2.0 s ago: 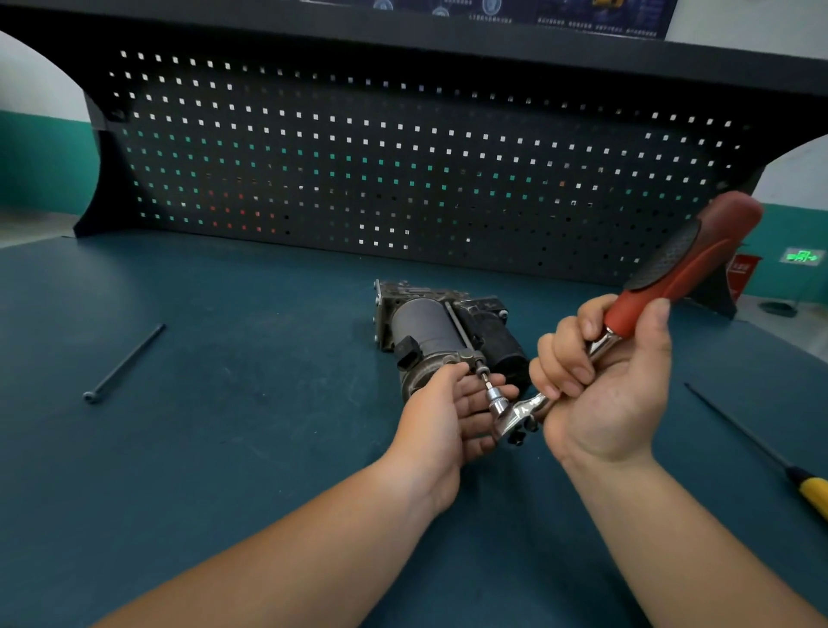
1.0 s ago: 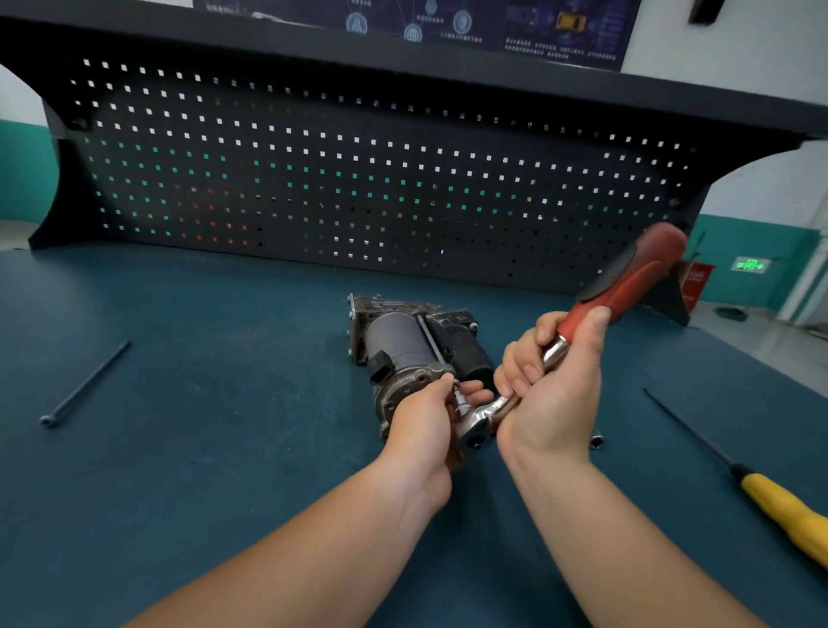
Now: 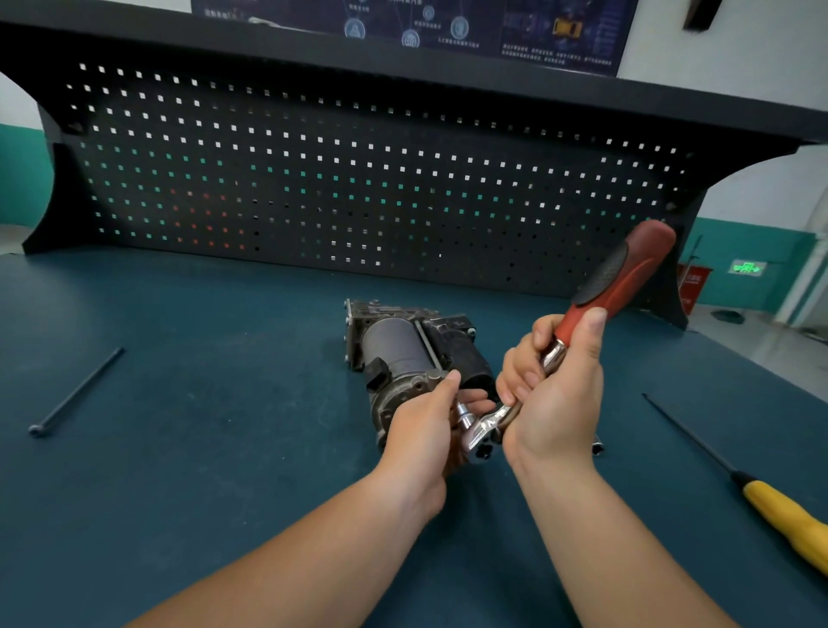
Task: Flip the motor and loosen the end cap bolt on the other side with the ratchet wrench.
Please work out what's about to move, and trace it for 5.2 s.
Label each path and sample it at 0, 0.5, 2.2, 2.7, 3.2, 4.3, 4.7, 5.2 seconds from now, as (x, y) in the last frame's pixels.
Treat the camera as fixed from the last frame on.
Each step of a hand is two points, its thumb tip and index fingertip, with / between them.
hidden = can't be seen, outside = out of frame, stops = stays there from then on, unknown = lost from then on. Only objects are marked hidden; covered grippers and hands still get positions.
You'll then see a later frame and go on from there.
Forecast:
red-handled ratchet wrench: (564, 341) (549, 335) (351, 384) (558, 330) (581, 373) (485, 292) (584, 380) (344, 372)
long steel bolt: (430, 350) (430, 350) (419, 335) (428, 349) (430, 349) (426, 350) (432, 350) (416, 330)
right hand: (596, 307)/(536, 344) (569, 302)/(517, 345) (301, 405)/(353, 405) (586, 286)/(536, 328) (619, 332)/(571, 347) (480, 262)/(459, 298) (631, 344)/(585, 359) (312, 382)/(347, 392)

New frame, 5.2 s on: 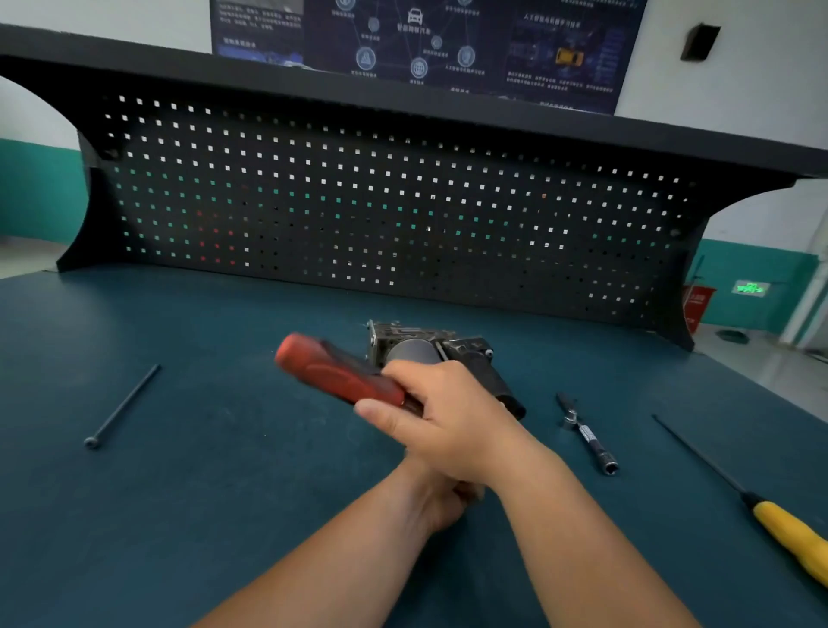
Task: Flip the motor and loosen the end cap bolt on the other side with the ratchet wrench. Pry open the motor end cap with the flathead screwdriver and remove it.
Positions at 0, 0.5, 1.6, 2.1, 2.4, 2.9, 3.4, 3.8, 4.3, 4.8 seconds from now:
red-handled ratchet wrench: (388, 394) (598, 383) (527, 337) (447, 350) (601, 394) (556, 361) (673, 440) (628, 450) (679, 485) (679, 485)
long steel bolt: (442, 354) (453, 372) (453, 373) (454, 373) (454, 374) (454, 373) (461, 374) (506, 443) (507, 472) hidden
left hand: (454, 401)/(477, 412) (497, 404)/(486, 431) (509, 424)/(498, 433) (486, 415)/(491, 423) (496, 399)/(485, 435) (483, 398)/(505, 429) (477, 400)/(494, 417) (517, 484)/(534, 505) (490, 451)/(517, 487) unknown
right hand: (362, 403)/(390, 412) (632, 350)/(593, 363) (523, 314)/(499, 341) (429, 358)/(434, 374) (642, 361)/(594, 376) (575, 321)/(526, 350) (650, 427)/(660, 433) (617, 441)/(623, 438) (560, 452)/(535, 451) unknown

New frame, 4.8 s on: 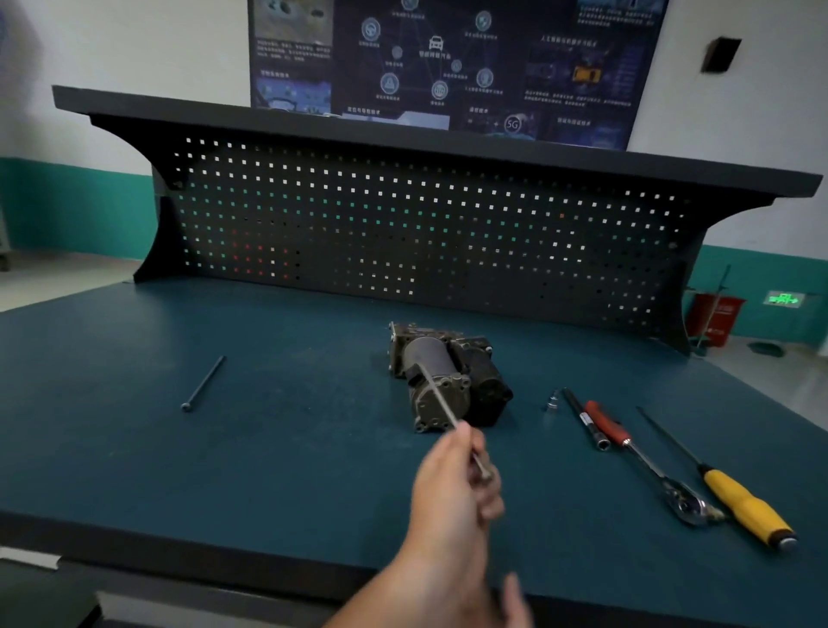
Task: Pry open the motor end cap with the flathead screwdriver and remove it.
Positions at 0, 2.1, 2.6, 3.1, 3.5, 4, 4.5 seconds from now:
grey and black motor assembly: (444, 372) (444, 372) (442, 373) (440, 375) (440, 376) (426, 428) (436, 429)
round metal motor end cap: (441, 403) (441, 403) (445, 404) (440, 406) (441, 408) (506, 478) (513, 485)

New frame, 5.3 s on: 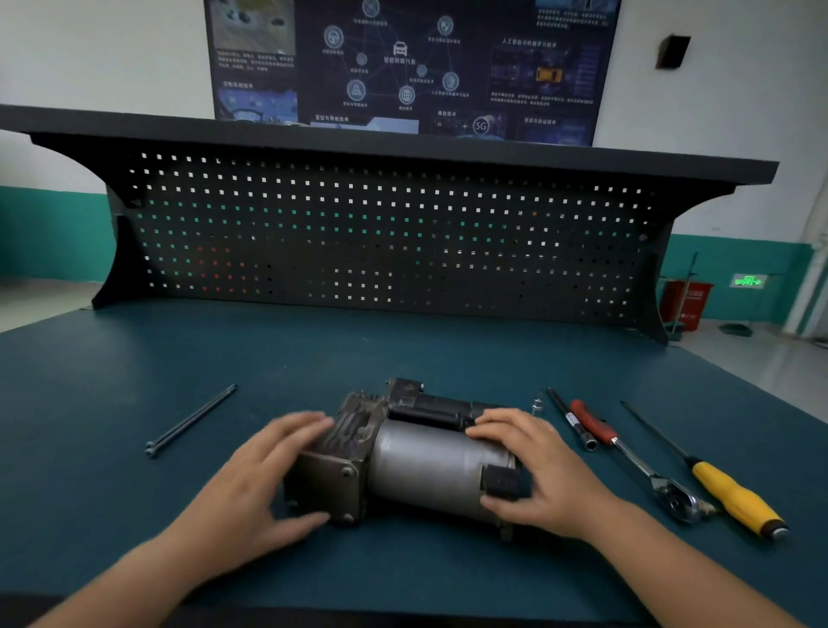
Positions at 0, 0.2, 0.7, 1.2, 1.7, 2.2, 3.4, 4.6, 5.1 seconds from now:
grey and black motor assembly: (408, 456) (405, 458) (385, 464) (403, 402) (414, 399) (412, 419) (405, 463) (404, 451) (402, 448)
round metal motor end cap: (510, 518) (511, 519) (508, 473) (499, 409) (506, 393) (512, 407) (488, 406) (481, 401) (481, 401)
yellow-handled flathead screwdriver: (693, 464) (693, 464) (693, 464) (693, 464) (693, 464) (693, 464) (693, 464) (691, 402) (670, 457)
left hand: (333, 513)/(339, 419) (334, 506)/(329, 421) (296, 475)/(287, 430) (342, 334)/(323, 354) (363, 347)/(344, 303) (370, 328)/(348, 324) (463, 439)/(436, 391) (429, 419)/(419, 392) (426, 414)/(418, 386)
right hand: (474, 497)/(460, 432) (471, 497)/(464, 438) (463, 440)/(439, 413) (465, 362)/(452, 368) (471, 338)/(462, 364) (511, 341)/(479, 342) (463, 394)/(470, 402) (705, 455)/(691, 419) outside/(716, 544)

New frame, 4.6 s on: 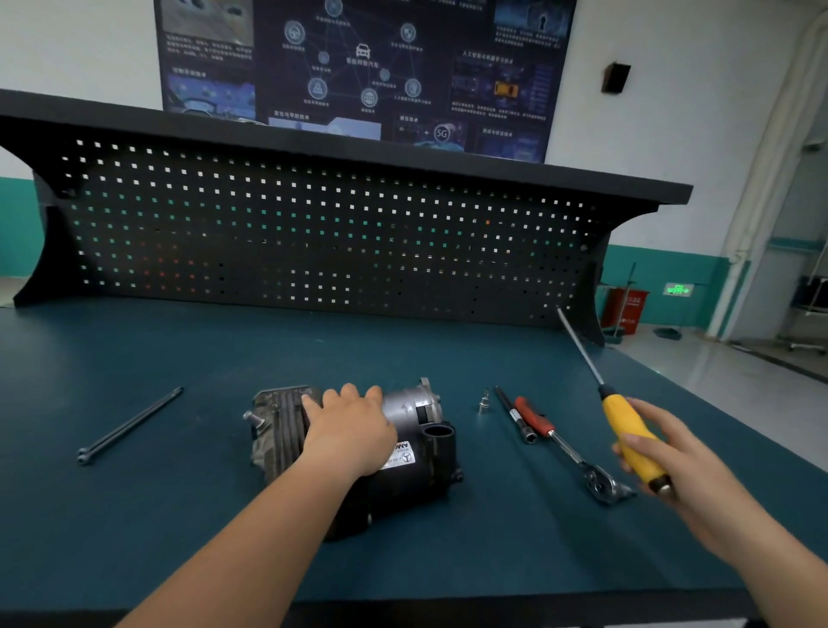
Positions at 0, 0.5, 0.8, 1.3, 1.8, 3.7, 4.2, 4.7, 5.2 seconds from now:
grey and black motor assembly: (357, 451) (356, 448) (354, 448) (356, 450) (356, 446) (350, 448) (356, 447) (340, 451) (349, 455)
round metal motor end cap: (431, 401) (431, 401) (431, 401) (431, 401) (431, 401) (431, 401) (429, 397) (453, 404) (443, 405)
yellow-handled flathead screwdriver: (609, 395) (582, 440) (567, 450) (538, 468) (519, 435) (457, 464) (515, 421) (378, 440) (524, 420)
left hand: (380, 417)/(372, 392) (378, 412)/(371, 385) (380, 413)/(371, 388) (380, 414)/(372, 387) (383, 417)/(370, 391) (414, 410)/(397, 383) (418, 415)/(403, 371) (381, 432)/(400, 396) (415, 425)/(408, 377)
right hand: (620, 441)/(610, 410) outside/(614, 511) unknown

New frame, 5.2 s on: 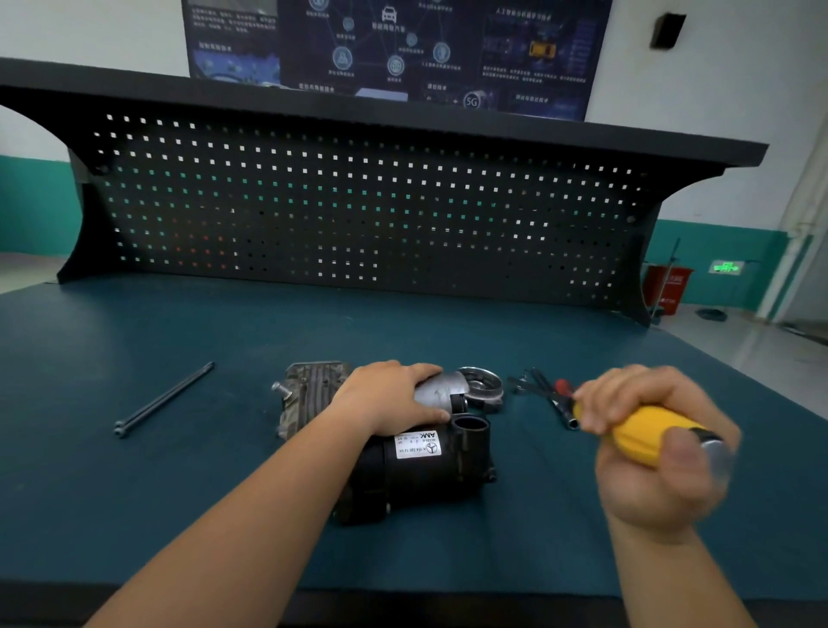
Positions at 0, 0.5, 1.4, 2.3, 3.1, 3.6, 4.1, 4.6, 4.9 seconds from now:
grey and black motor assembly: (382, 438) (387, 435) (386, 411) (386, 411) (380, 412) (386, 412) (378, 425) stops
round metal motor end cap: (477, 386) (477, 386) hidden (143, 326) (111, 370) stops
yellow-handled flathead screwdriver: (595, 412) (755, 427) (682, 441) (672, 438) stops
left hand: (450, 408)/(441, 357) (451, 408)/(445, 358) (503, 404)/(499, 390) (141, 330)/(144, 326) (338, 396)/(345, 367) (420, 502)/(409, 424) (366, 430)/(355, 346) (420, 448)/(415, 435) (404, 445)/(403, 437)
right hand: (660, 408)/(606, 418) (797, 425)/(790, 417) (675, 467)/(680, 466) (432, 397)/(423, 368) (419, 396)/(407, 410) (472, 418)/(450, 402) (426, 492)/(417, 431) (432, 454)/(447, 411) (435, 472)/(443, 413)

